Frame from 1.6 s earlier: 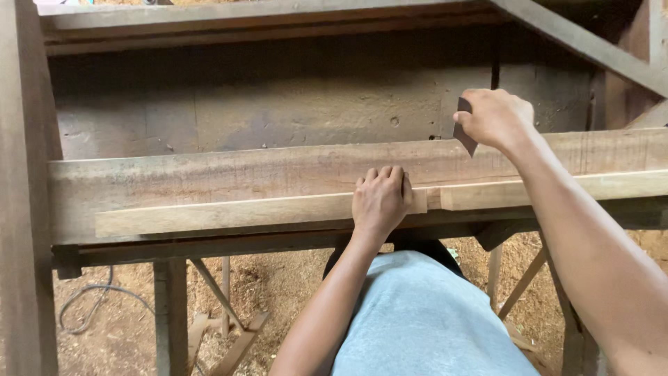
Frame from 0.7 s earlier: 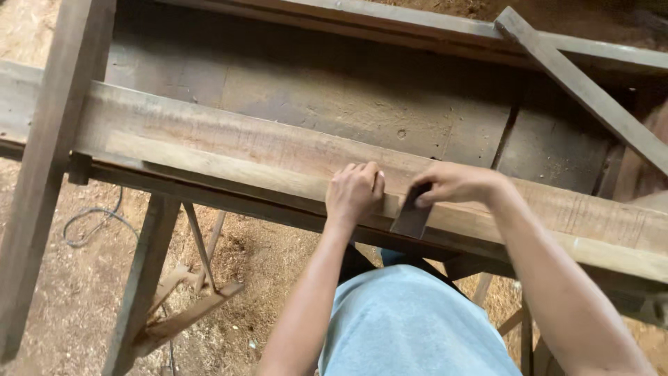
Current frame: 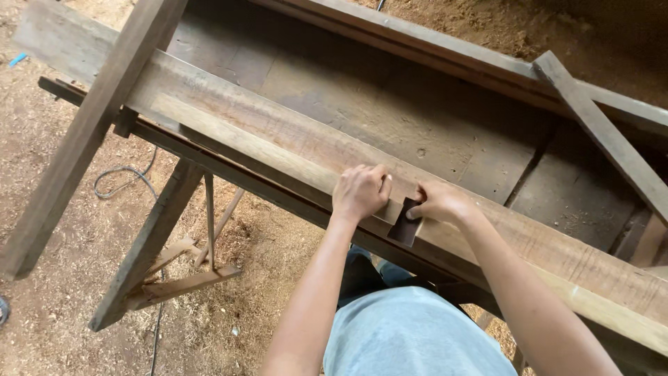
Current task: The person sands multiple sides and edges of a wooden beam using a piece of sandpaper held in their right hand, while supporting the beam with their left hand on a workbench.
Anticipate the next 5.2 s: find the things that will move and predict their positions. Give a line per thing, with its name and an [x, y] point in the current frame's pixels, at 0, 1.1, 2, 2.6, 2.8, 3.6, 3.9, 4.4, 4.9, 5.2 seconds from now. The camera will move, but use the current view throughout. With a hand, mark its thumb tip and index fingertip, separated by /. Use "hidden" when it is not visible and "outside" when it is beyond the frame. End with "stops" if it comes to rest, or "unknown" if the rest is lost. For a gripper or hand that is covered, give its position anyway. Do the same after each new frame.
left hand: [392, 172]/[387, 174] [402, 197]/[392, 199] stops
right hand: [400, 217]/[413, 198] [399, 248]/[420, 198] [395, 237]/[425, 189] [402, 244]/[423, 193] [396, 245]/[422, 192] [407, 240]/[426, 191] [406, 243]/[424, 191] [398, 254]/[423, 196] stops

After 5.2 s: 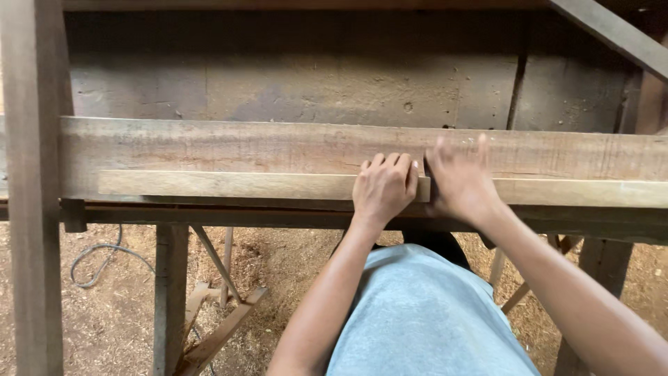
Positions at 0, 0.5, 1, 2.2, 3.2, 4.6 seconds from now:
dark piece of sandpaper: [431, 180] [432, 178] [432, 202] [425, 199] [424, 188] [465, 200]
left hand: [416, 162]/[405, 169] [415, 163]/[405, 169] [415, 163]/[405, 168] [410, 165]/[402, 169] [411, 165]/[402, 169] [403, 210]/[421, 184]
right hand: [434, 217]/[434, 150] [434, 218]/[436, 155] [434, 225]/[432, 160] [430, 221]/[428, 159] [426, 223]/[425, 155] [479, 212]/[459, 207]

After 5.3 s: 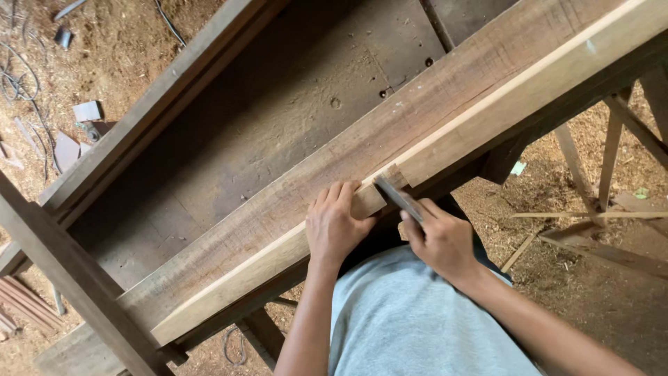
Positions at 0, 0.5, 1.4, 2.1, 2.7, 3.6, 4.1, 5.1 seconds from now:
dark piece of sandpaper: [398, 197] [393, 196] [388, 191] [440, 144] [429, 153] [446, 116] [485, 85] [588, 12]
pale notched wooden beam: [438, 153] [434, 155] [436, 156] [443, 147] [423, 158] [371, 174] [361, 178] [374, 177]
left hand: [371, 220]/[357, 184] [374, 221]/[356, 186] [375, 220]/[357, 182] [387, 213]/[365, 180] [358, 221]/[350, 191] [384, 188]/[372, 151] [374, 184]/[364, 146] [476, 118]/[450, 80]
right hand: [404, 216]/[403, 205] [396, 214]/[394, 209] [396, 209]/[392, 200] [448, 171]/[436, 132] [413, 195]/[428, 136] [438, 148]/[442, 101] [472, 110]/[479, 53] [562, 72]/[576, 6]

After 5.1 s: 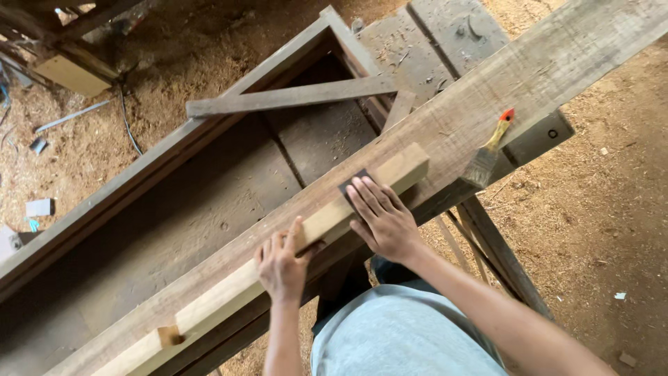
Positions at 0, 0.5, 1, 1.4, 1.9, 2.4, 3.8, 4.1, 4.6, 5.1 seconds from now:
dark piece of sandpaper: [357, 188] [349, 173] [343, 163] [363, 189] [381, 184] [394, 168] [390, 183] [374, 193] [383, 177] [342, 209]
pale notched wooden beam: [228, 296] [221, 288] [227, 272] [232, 284] stops
left hand: [321, 245]/[295, 218] [324, 243]/[291, 208] [330, 243]/[290, 201] [333, 259]/[302, 210] [361, 249]/[320, 200] [376, 240]/[340, 190] [355, 257]/[327, 204] [354, 257]/[326, 204] [353, 253]/[327, 203] [343, 248]/[329, 200]
right hand: [349, 223]/[349, 184] [344, 202]/[336, 171] [343, 189]/[337, 158] [351, 202]/[357, 167] [379, 190]/[380, 153] [376, 191]/[375, 158] [385, 194]/[384, 168] [377, 196]/[378, 169] [366, 199]/[360, 170] [350, 212]/[344, 179]

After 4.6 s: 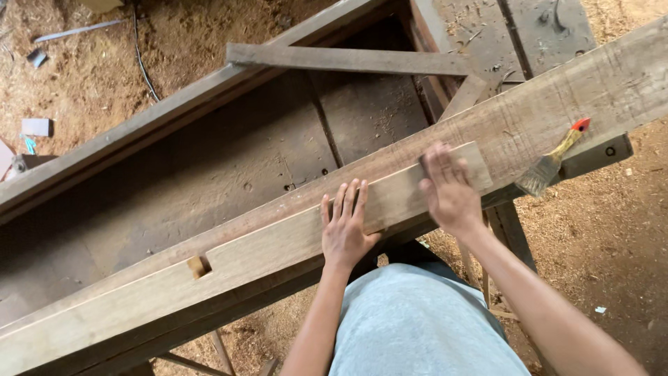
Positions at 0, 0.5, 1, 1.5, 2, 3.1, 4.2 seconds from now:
dark piece of sandpaper: [431, 167] [382, 193] [405, 179] [384, 186] [375, 200] [353, 202] [407, 184]
pale notched wooden beam: [258, 254] [258, 252] [259, 253] [260, 252] [261, 254] [288, 252] [270, 258]
left hand: [378, 238]/[364, 183] [369, 230]/[367, 181] [383, 233]/[368, 182] [386, 230]/[364, 181] [367, 250]/[325, 197] [312, 272]/[289, 221] [330, 220]/[319, 207]
right hand: [407, 186]/[407, 155] [390, 198]/[390, 162] [403, 203]/[399, 173] [382, 197]/[377, 179] [371, 213]/[365, 198] [336, 216]/[345, 210] [393, 191]/[393, 186]

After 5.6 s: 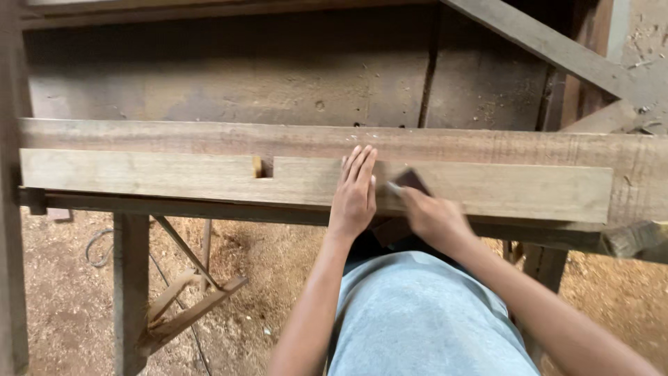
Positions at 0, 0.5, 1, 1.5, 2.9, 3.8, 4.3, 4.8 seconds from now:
dark piece of sandpaper: [410, 185] [421, 167] [375, 185] [389, 173] [371, 200] [413, 198] [528, 208] [417, 178]
left hand: [372, 174]/[374, 148] [346, 180]/[341, 161] [324, 182]/[327, 164] [294, 178]/[299, 157] [271, 164]/[275, 158] [358, 216]/[367, 173] [377, 222]/[396, 164] [379, 217]/[376, 166]
right hand: [404, 198]/[399, 187] [402, 182]/[404, 165] [371, 196]/[370, 184] [364, 170]/[370, 168] [358, 210]/[362, 188] [395, 201]/[408, 179] [497, 202]/[516, 185] [410, 195]/[407, 166]

